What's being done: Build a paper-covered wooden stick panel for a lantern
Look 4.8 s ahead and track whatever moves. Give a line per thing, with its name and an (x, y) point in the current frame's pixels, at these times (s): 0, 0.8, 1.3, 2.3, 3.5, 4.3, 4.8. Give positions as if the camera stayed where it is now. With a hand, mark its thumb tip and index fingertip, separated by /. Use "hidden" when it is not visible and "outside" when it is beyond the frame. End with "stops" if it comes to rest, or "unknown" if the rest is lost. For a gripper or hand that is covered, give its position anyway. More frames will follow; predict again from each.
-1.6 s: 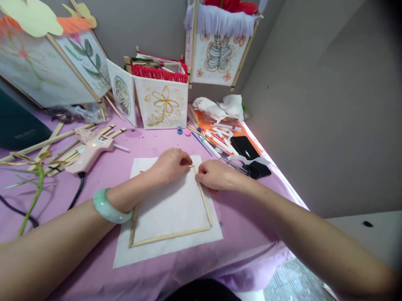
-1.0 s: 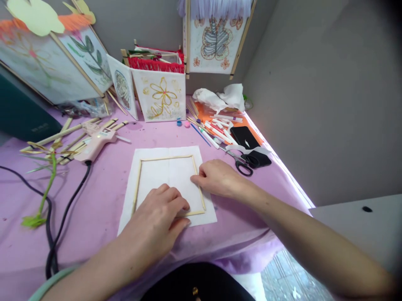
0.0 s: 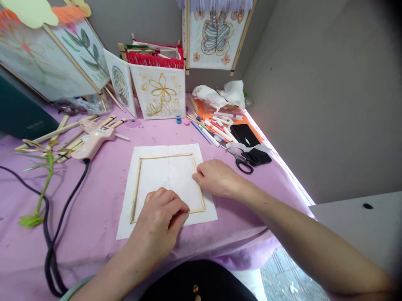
left hand: (185, 210)/(188, 215) (184, 210)/(188, 215) (186, 210)/(188, 215) (185, 209)/(189, 214) (126, 226)/(128, 218) (125, 225)/(135, 214) (128, 229)/(131, 212)
right hand: (196, 175)/(200, 181) (196, 174)/(201, 182) (196, 174)/(201, 182) (197, 174)/(201, 182) (174, 219)/(170, 223) (164, 215)/(164, 225) (174, 230)/(168, 232)

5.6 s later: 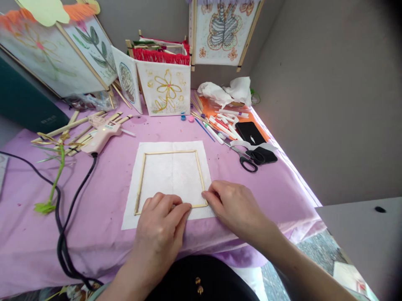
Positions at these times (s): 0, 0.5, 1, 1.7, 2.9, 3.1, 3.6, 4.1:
left hand: (185, 210)/(193, 207) (185, 208)/(192, 207) (149, 210)/(157, 200) (125, 221)/(132, 214) (127, 216)/(132, 213) (127, 216)/(132, 213) (127, 215)/(132, 213) (125, 216)/(129, 211)
right hand: (207, 192)/(214, 202) (208, 191)/(214, 204) (207, 190)/(215, 205) (204, 192)/(216, 205) (150, 210)/(148, 217) (152, 210)/(149, 217) (153, 210)/(153, 221) (165, 213)/(158, 216)

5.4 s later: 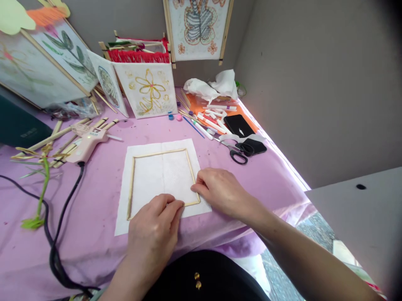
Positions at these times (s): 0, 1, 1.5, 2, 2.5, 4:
left hand: (180, 206)/(183, 204) (180, 205)/(184, 205) (179, 205)/(184, 207) (178, 205)/(183, 206) (190, 202)/(198, 197) (175, 151)/(180, 152)
right hand: (194, 186)/(201, 190) (197, 211)/(198, 214) (199, 215)/(196, 223) (199, 215)/(197, 226) (204, 165)/(204, 167) (188, 158)/(192, 161)

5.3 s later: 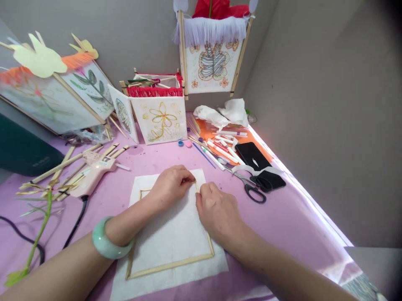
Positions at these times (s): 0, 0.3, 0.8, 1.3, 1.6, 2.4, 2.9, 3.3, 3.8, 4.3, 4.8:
left hand: (190, 181)/(195, 183) (190, 181)/(195, 183) (190, 182)/(195, 184) (162, 170)/(170, 167) (130, 189)/(140, 187) (136, 193)/(140, 193) (137, 194)/(141, 194) (137, 193)/(141, 194) (139, 193)/(139, 191) stops
right hand: (201, 192)/(202, 196) (201, 193)/(202, 197) (201, 193)/(202, 197) (200, 193)/(206, 198) (176, 189)/(175, 190) (168, 186)/(168, 188) (169, 185)/(170, 188) (169, 185)/(170, 188) (199, 170)/(193, 169) (200, 180)/(196, 182) (200, 180)/(197, 183)

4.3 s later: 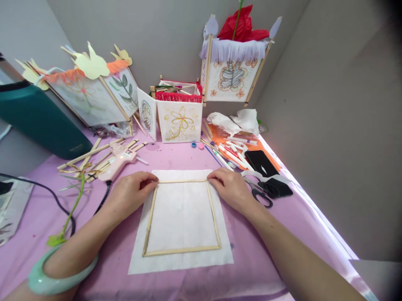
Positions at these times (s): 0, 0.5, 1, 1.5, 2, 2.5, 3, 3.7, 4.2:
left hand: (157, 183)/(157, 182) (156, 182)/(156, 183) (157, 183)/(156, 179) (152, 180)/(153, 179) (126, 224)/(133, 207) (122, 288)/(130, 267) outside/(130, 298) (107, 263)/(116, 252) (113, 260)/(120, 249)
right hand: (212, 179)/(207, 181) (211, 179)/(208, 182) (211, 180)/(208, 181) (213, 176)/(209, 175) (225, 191)/(218, 185) (236, 246)/(228, 238) (239, 282)/(233, 274) (262, 244)/(254, 240) (255, 242)/(248, 239)

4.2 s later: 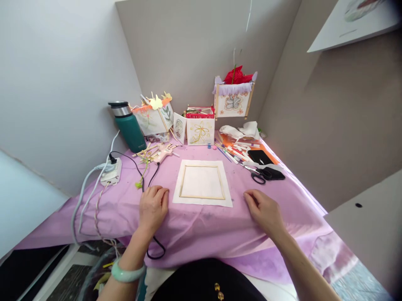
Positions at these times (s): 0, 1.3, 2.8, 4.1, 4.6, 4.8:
pink hot glue gun: (164, 153) hidden (221, 222) (208, 223) (214, 224) (218, 226)
right hand: (247, 195)/(245, 197) (244, 192)/(238, 190) (219, 233)/(216, 227) (219, 237)/(217, 234) (220, 236)/(220, 232) (222, 236)/(220, 233)

